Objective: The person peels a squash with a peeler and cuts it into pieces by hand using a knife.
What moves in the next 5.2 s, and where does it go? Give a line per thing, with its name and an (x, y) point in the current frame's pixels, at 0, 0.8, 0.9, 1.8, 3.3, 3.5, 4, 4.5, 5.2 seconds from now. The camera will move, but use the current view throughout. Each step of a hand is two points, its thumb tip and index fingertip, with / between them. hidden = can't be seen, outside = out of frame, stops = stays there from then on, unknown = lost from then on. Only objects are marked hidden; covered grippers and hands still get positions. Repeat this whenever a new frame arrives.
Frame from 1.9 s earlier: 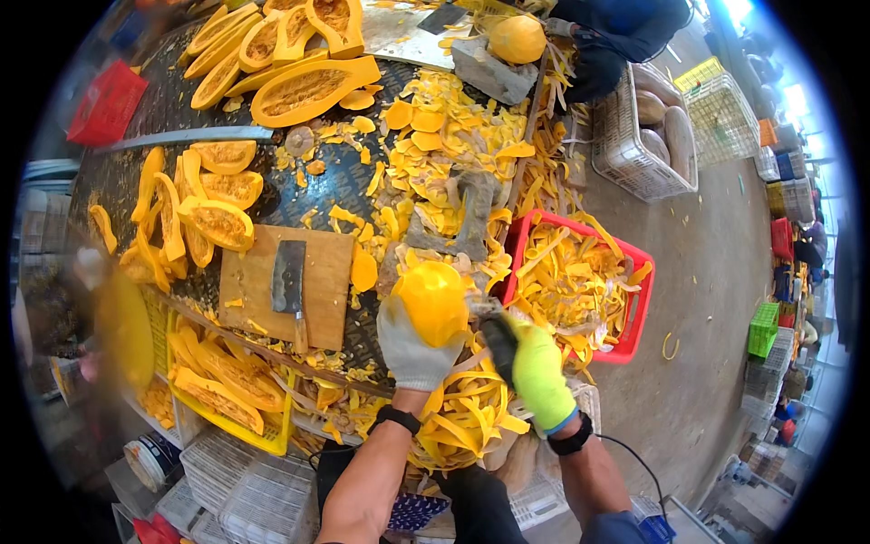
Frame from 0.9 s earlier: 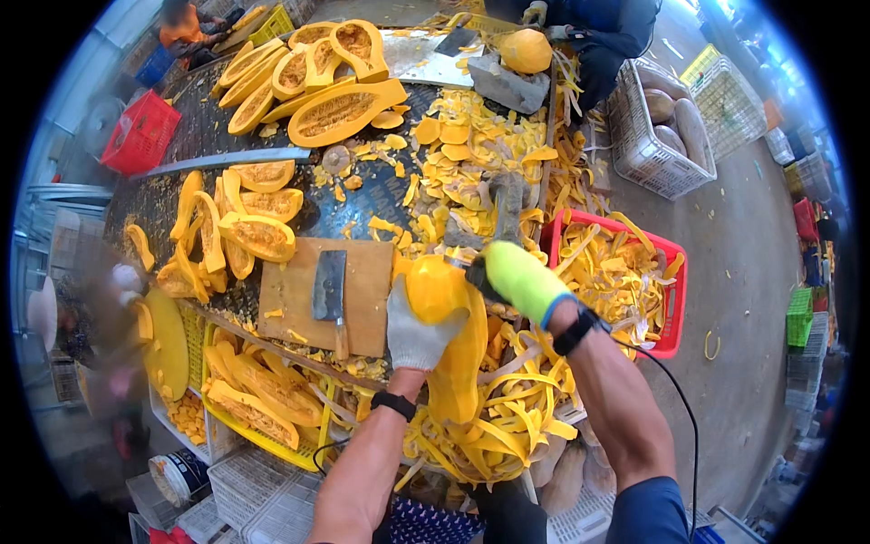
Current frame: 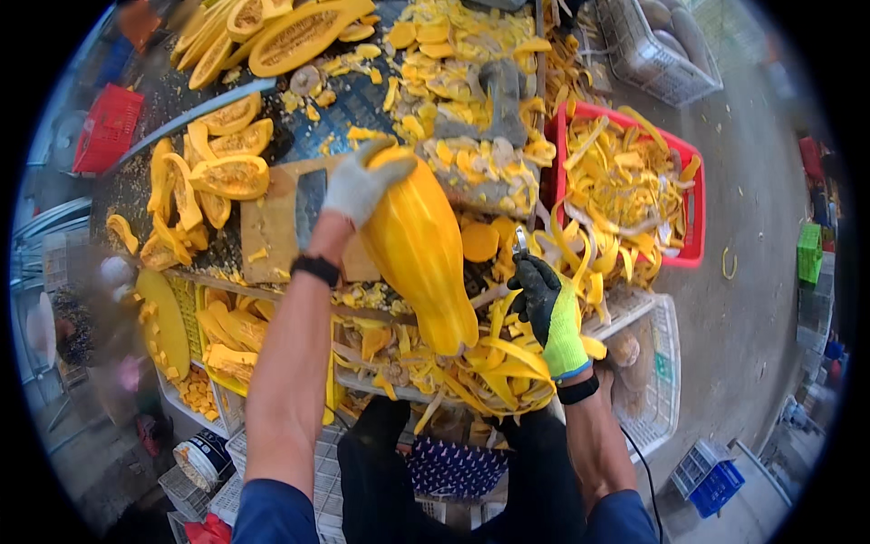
peeled yellow squash: (419, 252) (457, 308) (472, 306) (447, 302) (272, 238) (279, 247) (280, 258) (282, 259) (286, 265)
metal vegetable peeler: (521, 245) (507, 257) (516, 242) hidden hidden hidden hidden hidden hidden
steel cleaver with wooden handle: (311, 207) (311, 207) (311, 207) (311, 207) (311, 207) (360, 276) (344, 258) (332, 241) (334, 227)
left hand: (409, 166)/(392, 146) (430, 293)/(462, 271) (441, 299)/(482, 279) (411, 229)/(408, 216) (306, 252)/(286, 215) (318, 271)/(307, 227) (328, 266)/(314, 234) (323, 255)/(315, 236) (330, 262)/(318, 238)
right hand: (523, 269)/(516, 263) (497, 265)/(499, 257) (509, 265)/(513, 256) (513, 350)/(520, 339) (379, 287)/(387, 271) (396, 329)/(405, 316) (384, 321)/(394, 309) (367, 309)/(376, 303) (367, 285)/(381, 285)

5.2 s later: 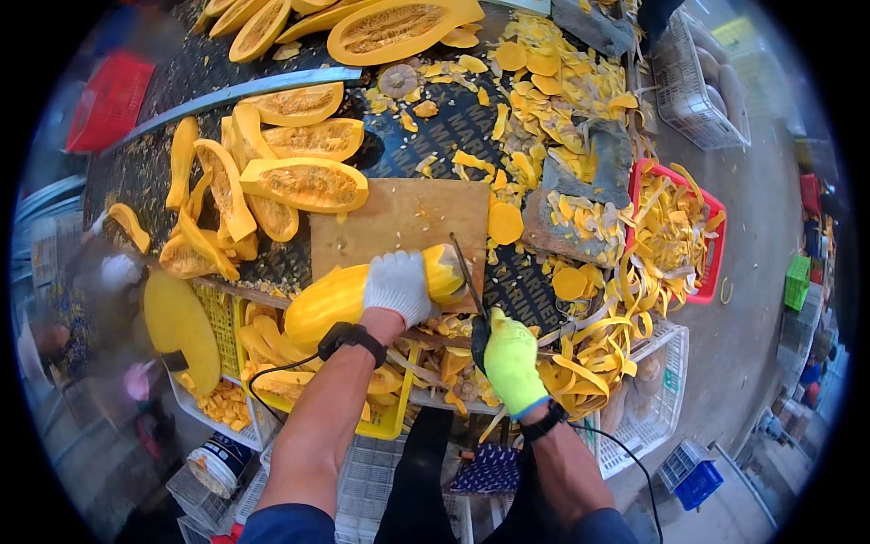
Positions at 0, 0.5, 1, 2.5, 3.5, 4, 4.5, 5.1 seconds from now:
metal vegetable peeler: hidden hidden hidden (503, 273) (468, 278) (464, 280) (496, 281) (482, 279)
steel cleaver with wooden handle: (468, 276) (464, 285) (455, 261) (526, 303) stops
left hand: (426, 295)/(413, 269) (428, 294)/(415, 269) (429, 297)/(417, 270) (419, 302)/(413, 267) (438, 313)/(426, 278) (437, 309)/(427, 280) (434, 299)/(408, 263) (425, 290)/(411, 264)
right hand: (479, 326)/(490, 325) (487, 339)/(496, 339) (478, 312)/(481, 312) (522, 290)/(510, 290) (489, 310)/(488, 300) (482, 309)/(482, 297) (508, 311)/(513, 298) (505, 304)/(501, 286)

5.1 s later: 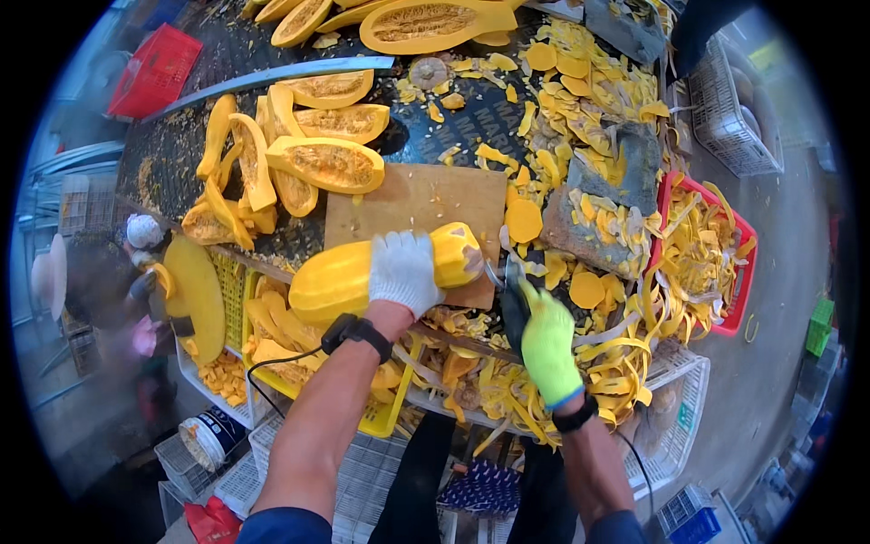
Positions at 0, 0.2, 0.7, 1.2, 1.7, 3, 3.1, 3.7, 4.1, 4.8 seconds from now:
peeled yellow squash: (385, 273) (385, 275) (381, 273) (384, 267) (397, 289) (393, 285) (400, 277) (393, 279) (396, 278) (411, 302)
metal vegetable peeler: (495, 276) (465, 236) (499, 325) (471, 272) (474, 335) (529, 338) (530, 328) (494, 284) (485, 261) (498, 340)
left hand: (436, 283)/(425, 253) (439, 285)/(428, 254) (433, 294)/(415, 252) (429, 287)/(428, 259) (448, 314)/(437, 275) (444, 305)/(423, 261) (451, 295)/(427, 244) (437, 294)/(435, 264) (442, 288)/(435, 257) (449, 332)/(454, 309)
right hand: (516, 305)/(514, 286) (482, 262)/(483, 257) (505, 348)/(515, 334) (478, 298)/(486, 283) (483, 352)/(492, 343) (533, 359)/(535, 348) (532, 351)/(533, 339) (503, 324)/(502, 303) (503, 291)/(500, 276) (499, 386)/(504, 367)

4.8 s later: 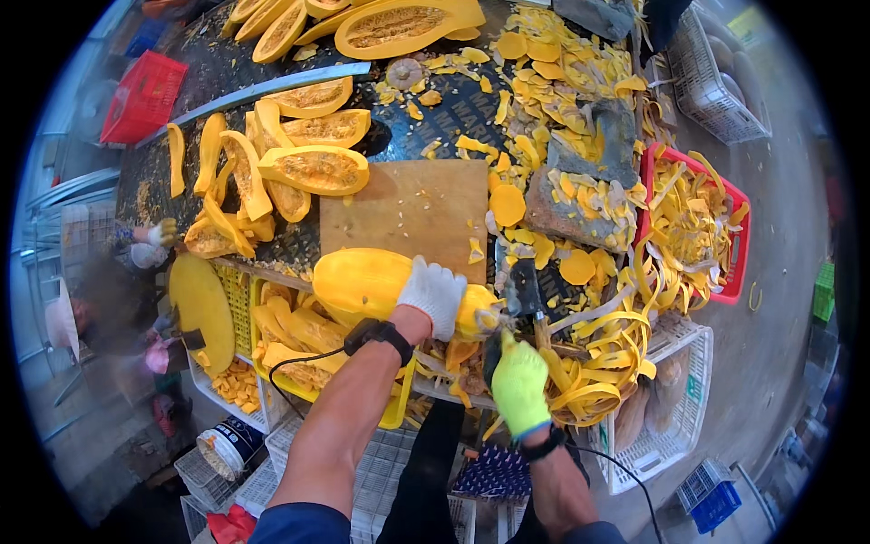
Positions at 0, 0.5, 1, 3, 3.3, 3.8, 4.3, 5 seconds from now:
peeled yellow squash: (404, 291) (398, 274) (387, 253) (380, 267) (377, 273) (380, 270) (400, 283) (327, 225)
metal vegetable peeler: (491, 320) (518, 258) (471, 208) (441, 234) (480, 329) (544, 308) (561, 302) (561, 302)
left hand: (443, 317)/(446, 294) (439, 295)/(432, 257) (434, 265)/(416, 229) (429, 270)/(412, 241) (429, 285)/(415, 251) (430, 288)/(414, 251) (378, 277)/(351, 256) (278, 245)/(250, 201)
right hand: (497, 365)/(500, 346) (518, 282)/(516, 273) (480, 223)/(483, 225) (473, 270)/(474, 255) (511, 347)/(511, 330) (546, 323)/(556, 309) (489, 276)/(491, 267) (429, 222)/(416, 225)

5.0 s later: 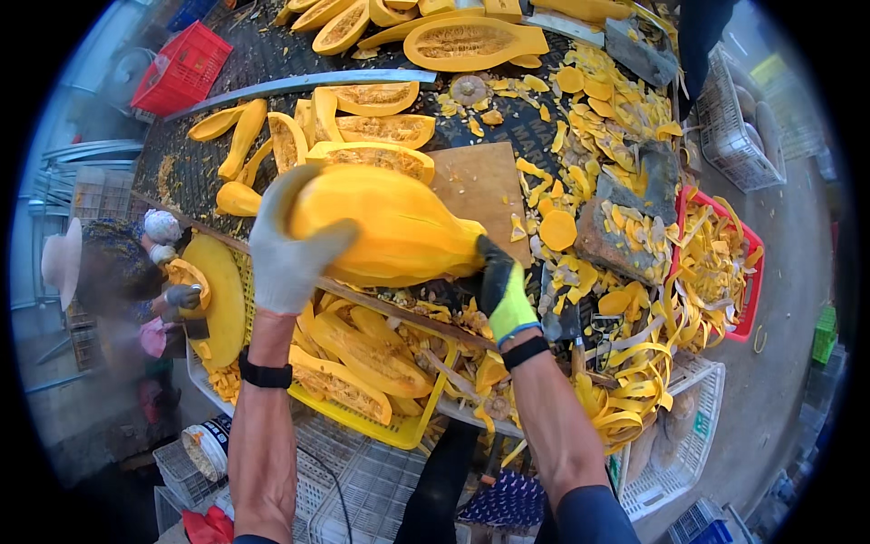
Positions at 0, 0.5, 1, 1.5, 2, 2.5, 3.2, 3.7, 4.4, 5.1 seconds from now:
peeled yellow squash: (381, 227) (404, 206) (387, 213) (385, 210) (386, 197) (399, 214) (396, 221) (394, 225) (417, 210) (376, 317)
steel cleaver with wooden handle: (561, 307) (553, 303) (589, 372) (373, 246) (324, 254) (334, 84) (260, 217) (362, 216) (442, 243) (470, 253)
left hand: (343, 232)/(313, 183) (395, 246)/(390, 164) (319, 184)/(336, 169) (348, 182)/(350, 160) (352, 180)/(360, 154) (363, 190)/(368, 168) (362, 197)/(359, 187) (354, 210)/(359, 198) (448, 216)/(397, 180) (378, 334)/(339, 296)
right hand: (474, 240)/(458, 243) (558, 353)/(579, 344) (611, 410)/(626, 401) (490, 358)/(495, 317) (469, 355)/(464, 325) (432, 216)/(450, 177) (510, 298)/(488, 305) (493, 286)/(509, 286) (500, 300)/(511, 291) (504, 291)/(501, 298)

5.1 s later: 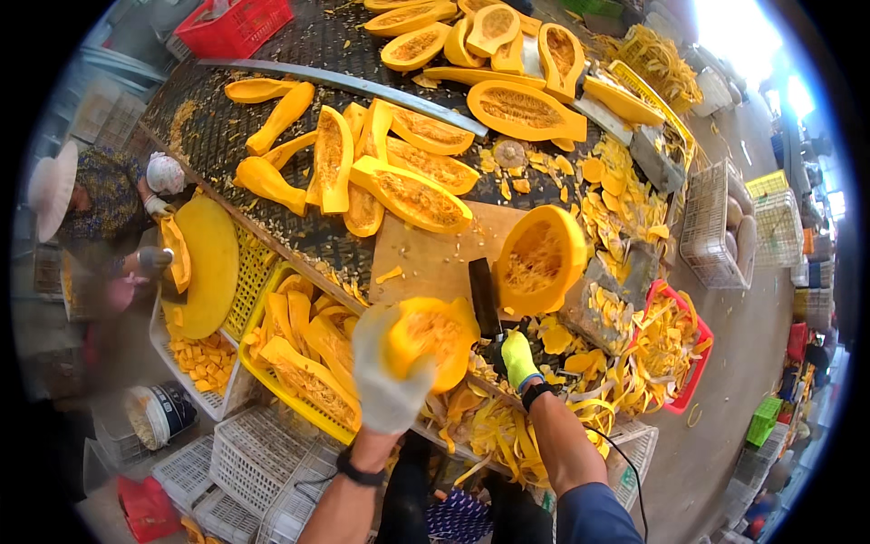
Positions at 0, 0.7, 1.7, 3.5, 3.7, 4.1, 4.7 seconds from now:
peeled yellow squash: (428, 343) (454, 390) (463, 314) (426, 275) (421, 274) (407, 300) (281, 169)
steel cleaver with wooden handle: (484, 299) (489, 310) (451, 253) (464, 318) (472, 321) (524, 352) (516, 352)
left hand: (425, 357)/(399, 317) (436, 411)/(429, 392) (455, 337)/(440, 327) (423, 294)/(412, 294) (421, 288)/(413, 280) (425, 312)/(419, 301) (304, 224)/(299, 218)
right hand: (493, 335)/(488, 340) (487, 355)/(487, 352) (459, 293)/(469, 290) (483, 381)/(482, 376) (473, 364)/(470, 369) (553, 368)/(539, 373) (526, 386)/(528, 376)

